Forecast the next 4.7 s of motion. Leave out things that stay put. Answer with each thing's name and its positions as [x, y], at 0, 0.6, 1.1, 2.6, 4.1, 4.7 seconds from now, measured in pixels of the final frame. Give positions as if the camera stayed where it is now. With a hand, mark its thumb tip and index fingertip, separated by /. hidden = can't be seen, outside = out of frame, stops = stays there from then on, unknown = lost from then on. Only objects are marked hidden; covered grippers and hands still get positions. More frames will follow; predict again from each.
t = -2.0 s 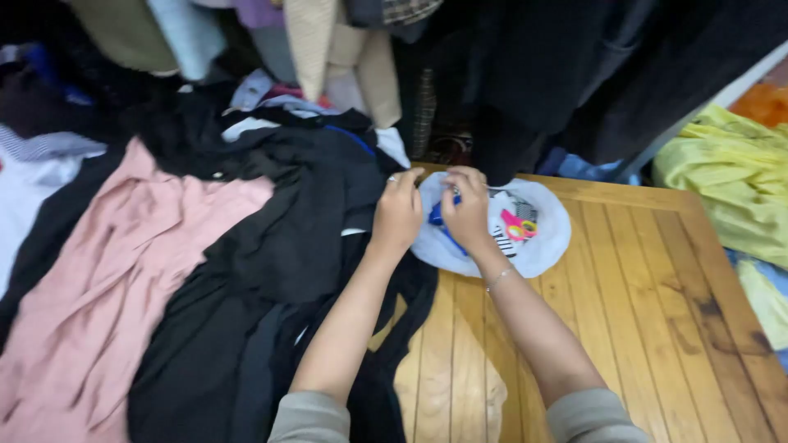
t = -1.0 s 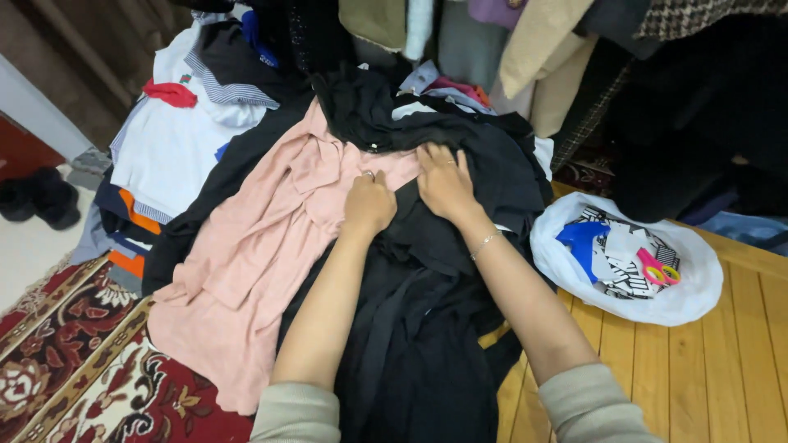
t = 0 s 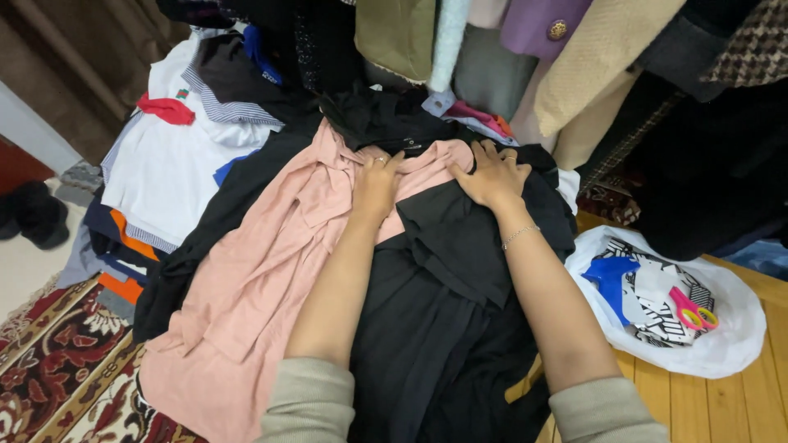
pink long-sleeved top: [265, 277] [265, 279] [265, 289] [273, 318] [415, 363] [473, 375]
left hand: [396, 177]/[402, 152] [403, 190]/[398, 185] [366, 191]/[333, 159] [408, 228]/[396, 232] [639, 363]/[606, 356] [681, 365]/[648, 350]
right hand: [450, 163]/[475, 145] [459, 162]/[474, 149] [434, 191]/[436, 189] [454, 261]/[448, 266] [642, 413]/[640, 418] [743, 424]/[729, 409]

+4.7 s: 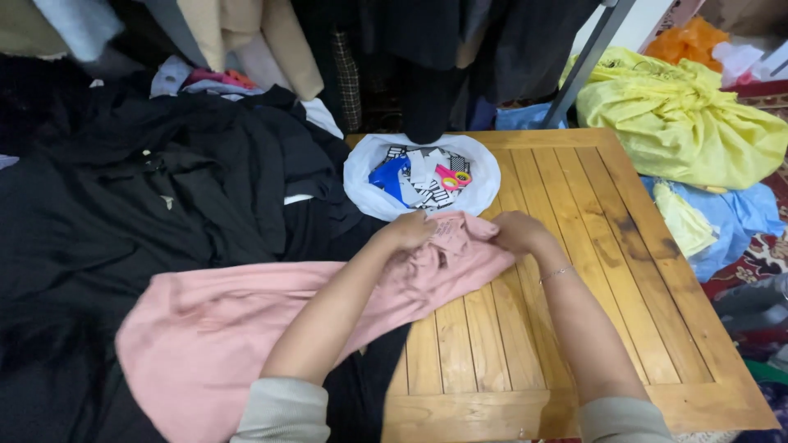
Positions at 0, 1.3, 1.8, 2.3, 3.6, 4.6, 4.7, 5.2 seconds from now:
pink long-sleeved top: [295, 308] [372, 267] stops
white plastic bag of tags: [421, 177] [401, 155] [406, 158] stops
pink and yellow scissors: [452, 177] [452, 177] [452, 177] [452, 177] [452, 177] [435, 150] [437, 149] [432, 168]
left hand: [436, 220]/[425, 222] [357, 147]/[344, 128] [349, 155]/[341, 121] [350, 151]/[345, 127] [400, 167]/[401, 164] [419, 174]/[431, 165] [412, 174]/[423, 165] [397, 158]/[405, 143]
right hand: [492, 243]/[487, 237] [446, 148]/[455, 128] [433, 135]/[433, 127] [419, 118]/[419, 98] [427, 166]/[424, 158] [437, 152]/[436, 147] [440, 152]/[437, 144] [436, 178]/[431, 174]

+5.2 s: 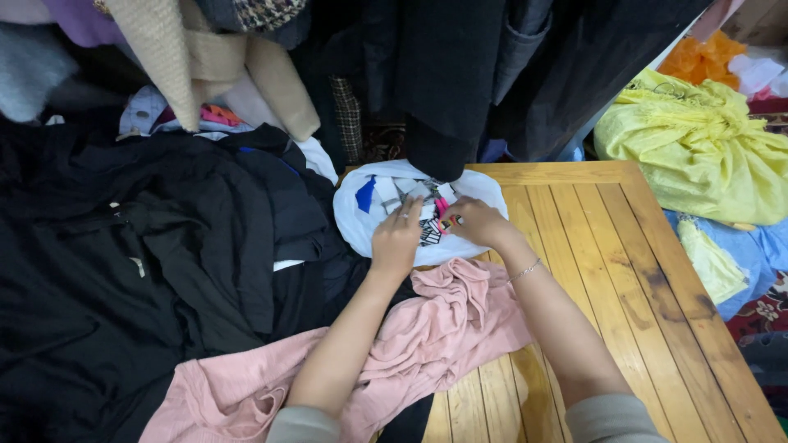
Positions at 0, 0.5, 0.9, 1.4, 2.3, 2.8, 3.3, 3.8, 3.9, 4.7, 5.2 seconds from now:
pink long-sleeved top: [384, 354] [384, 354] [384, 354] [384, 354] [384, 354] [383, 362] [395, 348] [411, 354] [426, 350] [440, 336] [453, 348]
pink and yellow scissors: [446, 214] [450, 210] [453, 206] [454, 199] [455, 189] stops
left hand: [410, 214]/[420, 198] [444, 216]/[449, 199] [447, 236]/[445, 199] [384, 248]/[363, 201] [410, 246]/[395, 251] [412, 272]/[409, 273] [342, 222]/[349, 223] [429, 271]/[417, 256] [447, 285]/[436, 268] [363, 240]/[374, 225] [455, 313]/[468, 270]
right hand: [451, 229]/[445, 222] [463, 222]/[466, 219] [461, 217]/[466, 200] [440, 238]/[438, 200] [458, 229]/[456, 220] [521, 301]/[516, 272] [551, 266]/[547, 270] [586, 258]/[590, 264] [600, 252]/[607, 256] [533, 301]/[537, 259] [513, 304]/[514, 264]

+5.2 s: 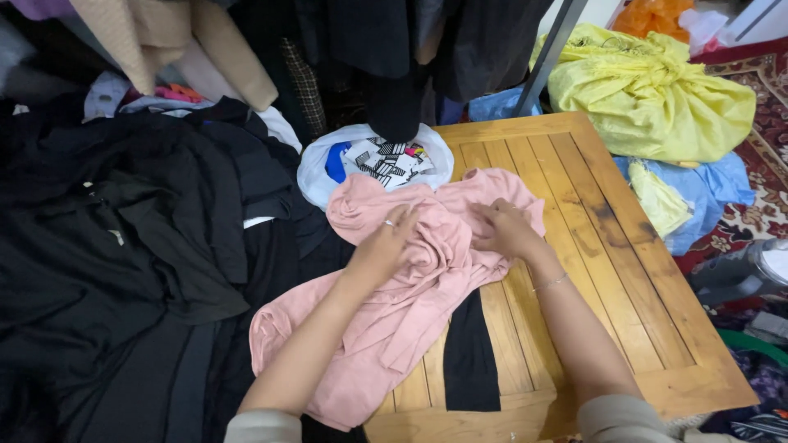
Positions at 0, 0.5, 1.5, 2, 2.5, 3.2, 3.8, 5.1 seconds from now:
pink long-sleeved top: [412, 283] [409, 274] [407, 273] [418, 259] [443, 268] [528, 263] [537, 264] [549, 245]
left hand: [412, 252]/[419, 211] [347, 247]/[369, 237] [351, 219]/[344, 201] [333, 215]/[327, 191] [337, 228]/[354, 216] [451, 198]/[459, 184] [448, 229]/[444, 211] [497, 149]/[490, 151]
right hand: [472, 247]/[471, 211] [504, 228]/[503, 218] [498, 258]/[506, 254] [544, 211]/[528, 213] [551, 229]/[551, 224] [672, 235]/[677, 227] [648, 229]/[668, 210] [639, 170]/[645, 166]

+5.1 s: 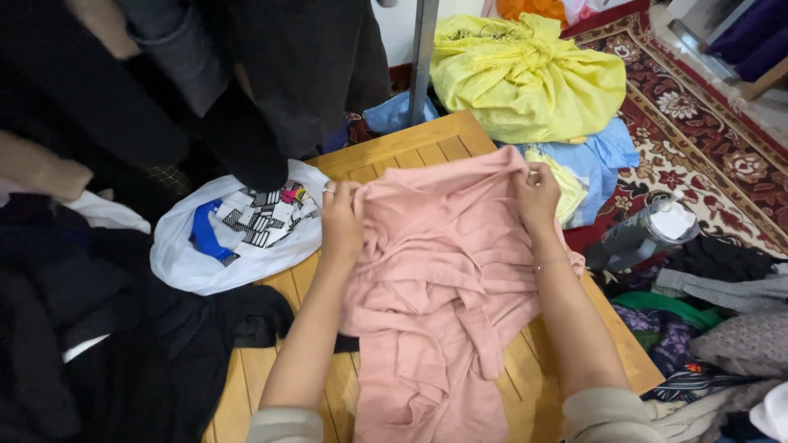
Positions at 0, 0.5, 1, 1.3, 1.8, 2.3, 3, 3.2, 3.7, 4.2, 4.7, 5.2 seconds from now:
pink long-sleeved top: [437, 283] [439, 288] [433, 300] [416, 291] stops
blue tagging gun: [206, 231] [206, 231] [206, 231] [206, 231] [210, 239] [213, 234] [256, 222] [292, 227] [269, 250] [271, 248] [274, 246] [350, 228]
black-and-white striped tag: hidden hidden hidden hidden hidden hidden hidden hidden [213, 248] [212, 256] [217, 263] [309, 255]
left hand: [363, 189]/[358, 190] [399, 224]/[390, 193] [389, 223]/[377, 212] [320, 217]/[323, 211] [198, 276]/[195, 256] [189, 283]/[172, 251] [220, 263]/[213, 245] [222, 240]/[207, 237] [192, 245]/[188, 235] [201, 242]/[198, 230] [217, 244]/[215, 234] [286, 232]/[283, 223]
right hand: [518, 174]/[523, 168] [475, 208]/[484, 183] [460, 225]/[467, 191] [356, 221]/[350, 213] [214, 251]/[202, 237] [192, 265]/[195, 224] [246, 266]/[240, 226] [276, 271]/[273, 251] [218, 275]/[217, 263] [210, 264]/[227, 261] [215, 260]/[230, 257] [310, 235]/[318, 230]

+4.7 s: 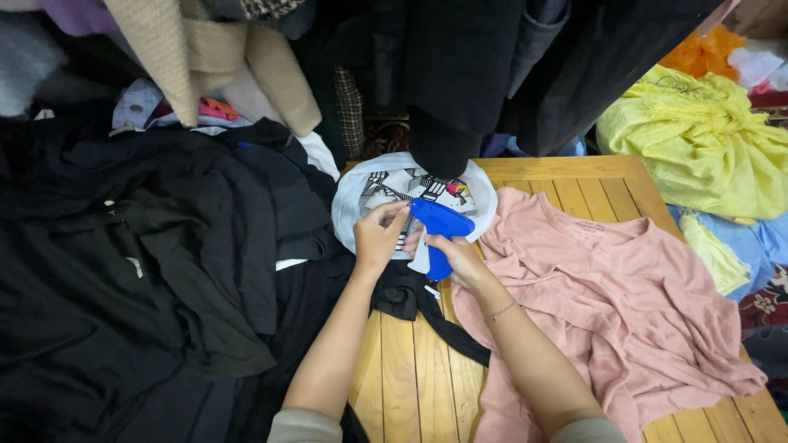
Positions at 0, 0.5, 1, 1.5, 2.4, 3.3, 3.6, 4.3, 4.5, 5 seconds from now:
pink long-sleeved top: [589, 314] [589, 314] [587, 335] [577, 325] [591, 323] [586, 326] [590, 327] [600, 326] [600, 326] [594, 326]
blue tagging gun: [438, 230] [511, 237] [663, 257] [642, 263] [642, 260] [634, 260] [636, 262] [631, 261] [629, 261] [620, 259]
black-and-white striped tag: [404, 230] [485, 250] [639, 260] [626, 258] [624, 254] [617, 252] [618, 253] [615, 253] [613, 253] [596, 256]
left hand: [408, 213]/[408, 203] [479, 222]/[476, 212] [585, 235]/[584, 222] [569, 215]/[570, 206] [586, 215]/[586, 209] [594, 231]/[603, 216] [596, 232]/[607, 217] [592, 233]/[617, 222] [590, 234]/[620, 225] [595, 231]/[602, 218]
right hand: [413, 227]/[413, 229] [493, 232]/[488, 229] [666, 237]/[649, 234] [649, 249]/[629, 249] [641, 248]/[624, 251] [629, 253]/[615, 251] [629, 252]/[615, 250] [624, 254]/[610, 252] [621, 254]/[608, 252] [618, 251]/[619, 250]

